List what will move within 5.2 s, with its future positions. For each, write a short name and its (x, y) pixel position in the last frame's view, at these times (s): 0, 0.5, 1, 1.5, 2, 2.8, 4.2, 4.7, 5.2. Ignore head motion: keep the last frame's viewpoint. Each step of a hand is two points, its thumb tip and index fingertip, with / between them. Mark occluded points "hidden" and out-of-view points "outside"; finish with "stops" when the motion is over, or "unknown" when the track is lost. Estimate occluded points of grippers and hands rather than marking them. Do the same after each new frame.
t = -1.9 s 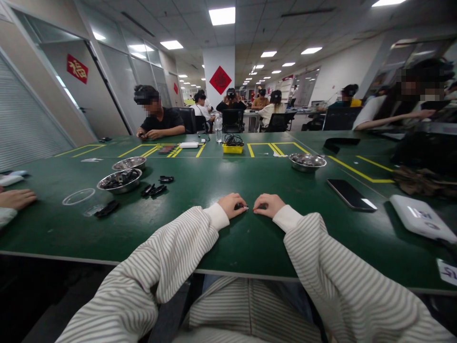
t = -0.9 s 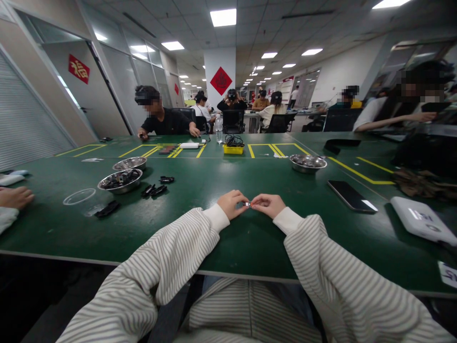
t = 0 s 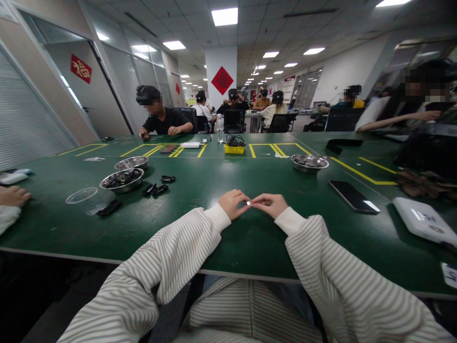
small dark USB adapter with silver plug: (246, 203) (247, 203) (218, 189) (201, 181) hidden hidden (246, 207) stops
small orange cap: (253, 203) (252, 203) (224, 190) (205, 182) (220, 190) (255, 208) stops
left hand: (251, 206)/(250, 202) (250, 207)/(253, 200) (214, 182)/(214, 181) (199, 181)/(199, 175) (209, 184)/(209, 183) (213, 184)/(210, 175) (247, 210)/(249, 206) stops
right hand: (254, 206)/(252, 203) (254, 206)/(252, 205) (255, 207)/(249, 205) (254, 208)/(250, 207) (254, 209)/(250, 208) (254, 215)/(251, 207) (255, 210)/(252, 208) stops

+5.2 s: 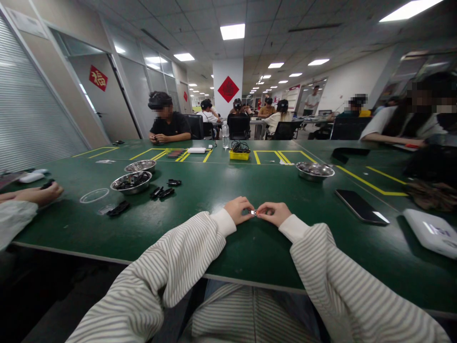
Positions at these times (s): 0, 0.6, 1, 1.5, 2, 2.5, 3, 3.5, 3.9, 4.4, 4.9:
small dark USB adapter with silver plug: (251, 212) (251, 210) hidden hidden hidden (205, 184) (205, 184) (221, 192) (250, 210) stops
left hand: (254, 216)/(253, 211) (256, 213)/(255, 209) (251, 210)/(255, 206) (208, 186)/(210, 184) (210, 185)/(212, 181) (252, 211)/(249, 208) (247, 204)/(243, 198) (222, 194)/(224, 191) (252, 215)/(254, 210) stops

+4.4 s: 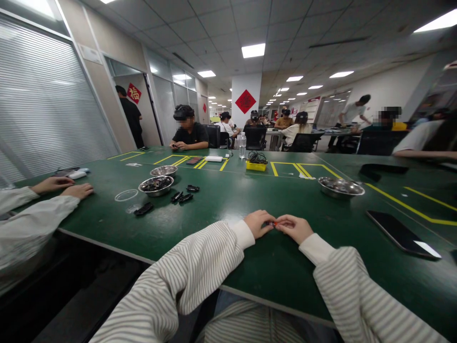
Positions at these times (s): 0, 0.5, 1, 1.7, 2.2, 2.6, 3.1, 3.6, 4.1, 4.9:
small dark USB adapter with silver plug: (271, 224) (271, 223) hidden hidden (221, 192) (221, 192) (224, 194) (270, 220) stops
left hand: (273, 228)/(276, 223) (272, 226)/(275, 223) (223, 194)/(224, 193) (228, 194)/(229, 194) (267, 221)/(266, 219) (280, 235)/(275, 231) (223, 194)/(223, 192) (267, 223)/(270, 221) (271, 225)/(272, 221) (272, 226)/(277, 220)

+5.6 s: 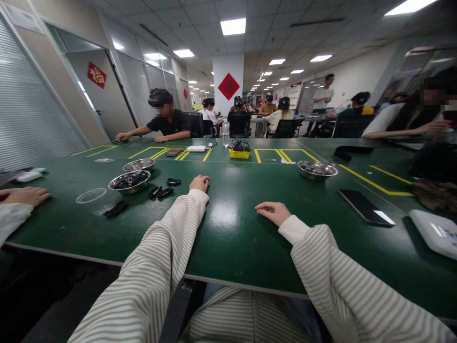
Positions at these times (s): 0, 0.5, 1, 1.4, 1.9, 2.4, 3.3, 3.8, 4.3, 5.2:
small dark USB adapter with silver plug: hidden hidden (202, 181) (202, 181) (218, 189) (239, 200) (251, 205) (253, 207) (255, 209) hidden
small orange cap: (224, 190) (209, 181) (232, 197) (261, 217) (261, 217) (261, 212) (260, 205) (259, 207) (258, 208) hidden
left hand: (209, 182)/(210, 181) (204, 181)/(204, 175) (229, 193)/(230, 191) (262, 221)/(264, 221) (207, 185)/(207, 178) (239, 203)/(246, 195) (252, 208)/(257, 204) (256, 211)/(258, 206) (257, 212)/(260, 207) (204, 185)/(205, 181)

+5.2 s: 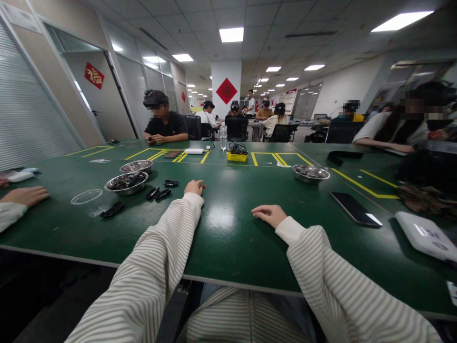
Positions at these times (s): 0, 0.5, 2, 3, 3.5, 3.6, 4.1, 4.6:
small dark USB adapter with silver plug: hidden hidden (212, 191) (251, 212) (252, 213) (251, 213) hidden hidden
left hand: (201, 187)/(202, 182) (205, 187)/(207, 183) (213, 192)/(215, 191) (252, 215)/(255, 211) (252, 216)/(255, 212) (252, 216)/(255, 213) (252, 216)/(257, 212) (205, 188)/(206, 187)

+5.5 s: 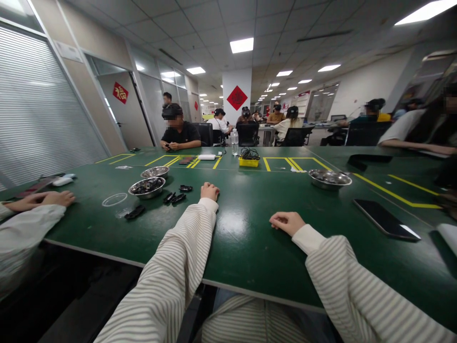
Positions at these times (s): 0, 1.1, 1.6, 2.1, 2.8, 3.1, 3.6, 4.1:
small dark USB adapter with silver plug: hidden (211, 191) (211, 192) (235, 201) (262, 222) (262, 220) stops
left hand: (219, 193)/(220, 193) (264, 223)/(270, 214) (212, 192)/(208, 187) (237, 205)/(239, 201) (264, 226)/(262, 223) (263, 224)/(263, 220) (265, 222)/(265, 218) (266, 220)/(265, 217)
right hand: (270, 221)/(270, 224) (270, 222)/(269, 220) (270, 226)/(270, 224) (269, 227)/(270, 223) (270, 231)/(269, 226) (270, 227)/(268, 224) (270, 222)/(269, 218) (271, 221)/(269, 218)

